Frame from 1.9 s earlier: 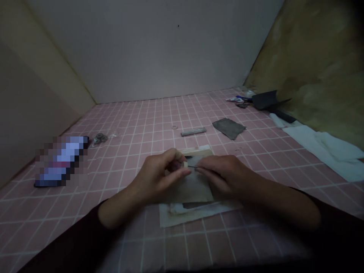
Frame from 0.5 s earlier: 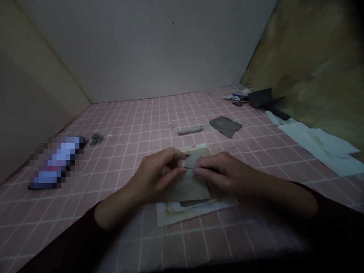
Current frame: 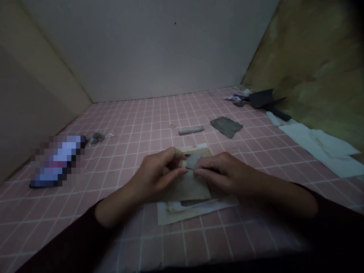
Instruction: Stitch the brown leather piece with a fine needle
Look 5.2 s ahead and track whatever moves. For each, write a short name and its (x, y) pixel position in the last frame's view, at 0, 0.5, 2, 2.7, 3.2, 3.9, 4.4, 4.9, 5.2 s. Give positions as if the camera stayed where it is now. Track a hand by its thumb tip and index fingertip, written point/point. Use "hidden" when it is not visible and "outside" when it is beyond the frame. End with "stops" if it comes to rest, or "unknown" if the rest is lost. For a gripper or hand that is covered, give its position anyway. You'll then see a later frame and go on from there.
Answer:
right hand: (197, 173)/(207, 183) (198, 172)/(206, 182) (201, 171)/(201, 176) (197, 173)/(208, 183) (196, 171)/(209, 186) (198, 172)/(202, 179) (199, 172)/(200, 177) (201, 169)/(203, 175) (199, 173)/(210, 183)

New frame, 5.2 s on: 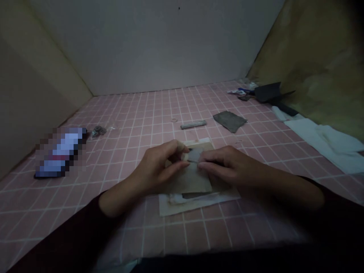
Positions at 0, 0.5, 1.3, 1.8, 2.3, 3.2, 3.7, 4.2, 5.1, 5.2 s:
left hand: (190, 165)/(187, 158) (190, 163)/(187, 158) (190, 157)/(186, 154) (191, 163)/(188, 159) stops
right hand: (202, 166)/(212, 177) (203, 165)/(212, 175) (202, 162)/(206, 168) (201, 165)/(208, 173) (202, 165)/(206, 173) (202, 163)/(204, 170) (202, 164)/(206, 172) (202, 165)/(206, 172) (200, 167)/(208, 179) (201, 165)/(206, 173)

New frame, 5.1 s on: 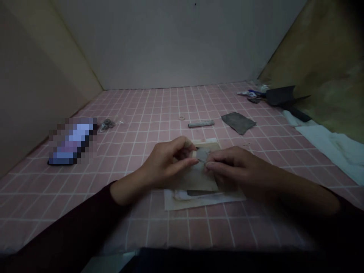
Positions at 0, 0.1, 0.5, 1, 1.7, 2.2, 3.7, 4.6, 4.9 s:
right hand: (207, 166)/(214, 177) (209, 163)/(213, 172) (207, 167)/(219, 180) (208, 166)/(211, 180) (210, 161)/(209, 168) (207, 169)/(213, 182) (207, 167)/(216, 180) (207, 167)/(218, 179) (210, 164)/(211, 170)

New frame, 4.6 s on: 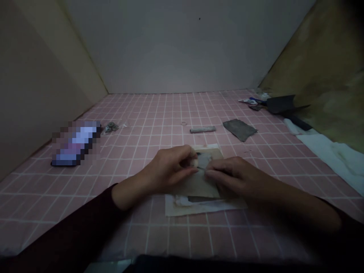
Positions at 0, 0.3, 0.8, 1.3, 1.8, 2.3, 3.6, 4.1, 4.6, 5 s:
thin metal needle tool: (201, 169) (201, 163) (201, 161) (201, 162) (200, 162) (202, 165) (203, 170) (204, 169) (202, 170) (201, 164)
right hand: (209, 173)/(219, 186) (212, 170)/(213, 177) (212, 170)/(212, 175) (210, 169)/(211, 176) (211, 169)/(213, 177) (210, 171)/(218, 181) (210, 175)/(216, 189) (209, 175)/(213, 189) (209, 175)/(215, 187) (210, 171)/(215, 180)

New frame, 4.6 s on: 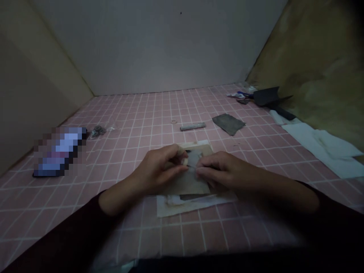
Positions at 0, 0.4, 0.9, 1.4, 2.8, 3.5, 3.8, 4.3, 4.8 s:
thin metal needle tool: (192, 168) (190, 162) (190, 165) (190, 163) (190, 160) (192, 167) (191, 160) (191, 165) (190, 164)
right hand: (199, 172)/(205, 183) (200, 168)/(205, 176) (198, 169)/(206, 179) (199, 168)/(207, 177) (202, 167)/(203, 173) (199, 171)/(213, 185) (201, 168)/(202, 174) (198, 168)/(207, 178) (200, 169)/(206, 177)

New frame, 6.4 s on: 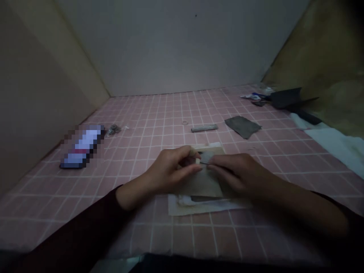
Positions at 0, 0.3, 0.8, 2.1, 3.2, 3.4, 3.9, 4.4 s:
right hand: (213, 169)/(220, 179) (210, 173)/(224, 187) (210, 172)/(222, 186) (210, 171)/(218, 184) (212, 171)/(218, 180) (213, 170)/(215, 177) (214, 170)/(218, 178) (212, 168)/(220, 178)

